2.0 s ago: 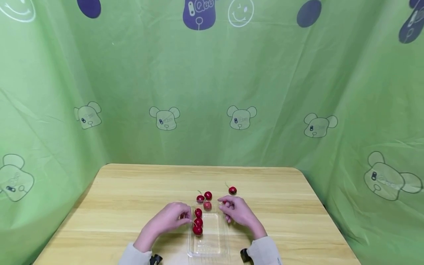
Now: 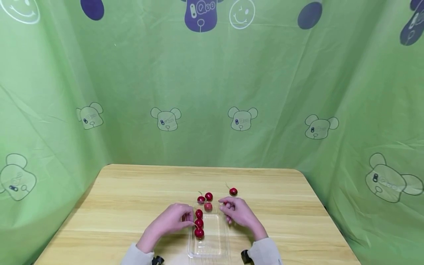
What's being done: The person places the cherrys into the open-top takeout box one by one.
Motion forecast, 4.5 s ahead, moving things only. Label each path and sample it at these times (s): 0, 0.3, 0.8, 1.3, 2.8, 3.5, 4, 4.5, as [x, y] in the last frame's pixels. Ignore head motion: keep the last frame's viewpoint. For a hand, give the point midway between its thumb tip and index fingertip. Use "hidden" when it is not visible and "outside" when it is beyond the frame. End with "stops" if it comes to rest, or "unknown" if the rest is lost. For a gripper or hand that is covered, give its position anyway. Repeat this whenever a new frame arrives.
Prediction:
left hand: [204, 222] [204, 222] [204, 222] [202, 221] [202, 212] stops
right hand: [230, 204] [230, 204] [230, 204] [230, 204] [232, 201] [242, 176] [237, 179] [236, 182]

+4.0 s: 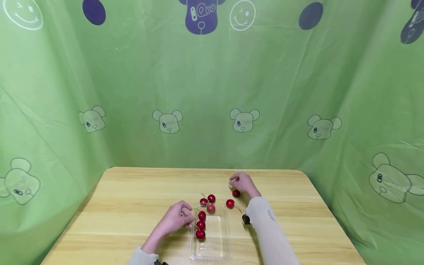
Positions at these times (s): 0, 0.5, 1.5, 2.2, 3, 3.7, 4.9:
red cherry: [236, 194] [236, 194] hidden [236, 190] [232, 188] [227, 188] [220, 203]
right hand: [240, 180] [238, 184] [239, 181] [241, 178] [240, 176] [237, 176] [231, 190]

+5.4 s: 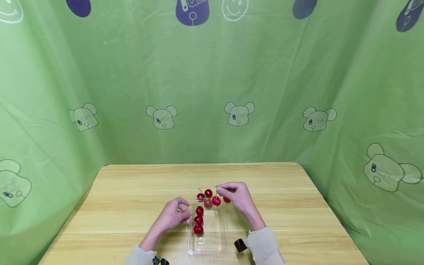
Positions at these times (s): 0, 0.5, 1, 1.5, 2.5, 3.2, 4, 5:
red cherry: [216, 201] [216, 202] [216, 204] [215, 206] [215, 208] stops
right hand: [227, 187] [227, 189] [227, 192] [227, 194] stops

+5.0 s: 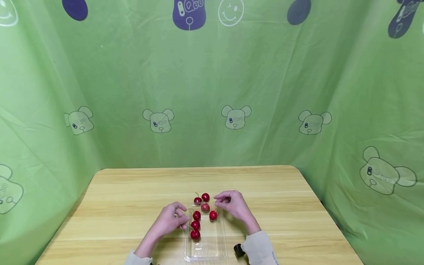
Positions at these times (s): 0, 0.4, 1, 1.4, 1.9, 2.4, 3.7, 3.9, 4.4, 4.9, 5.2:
right hand: [226, 201] [226, 201] [226, 200] [229, 198] [236, 194] [245, 198] [243, 205] [243, 206] [243, 205] [244, 202] [244, 198]

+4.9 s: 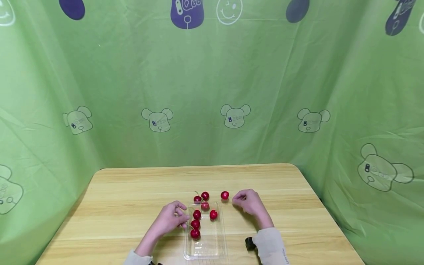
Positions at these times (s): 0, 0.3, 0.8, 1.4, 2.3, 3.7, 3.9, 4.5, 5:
red cherry: [225, 195] [225, 192] [222, 190] [218, 191] [214, 201] [215, 214] [215, 215] [215, 218] [215, 220]
right hand: [243, 200] [243, 196] [241, 194] [238, 194] [235, 202] [233, 208] [233, 209] stops

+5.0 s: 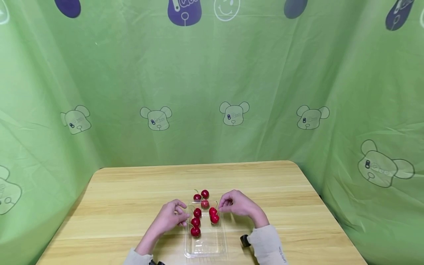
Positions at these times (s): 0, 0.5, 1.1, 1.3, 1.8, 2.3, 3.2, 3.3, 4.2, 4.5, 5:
right hand: [230, 209] [230, 210] [230, 211] [229, 211] [229, 211] [229, 212] [229, 212] [229, 212] [229, 210] [229, 209] [230, 191]

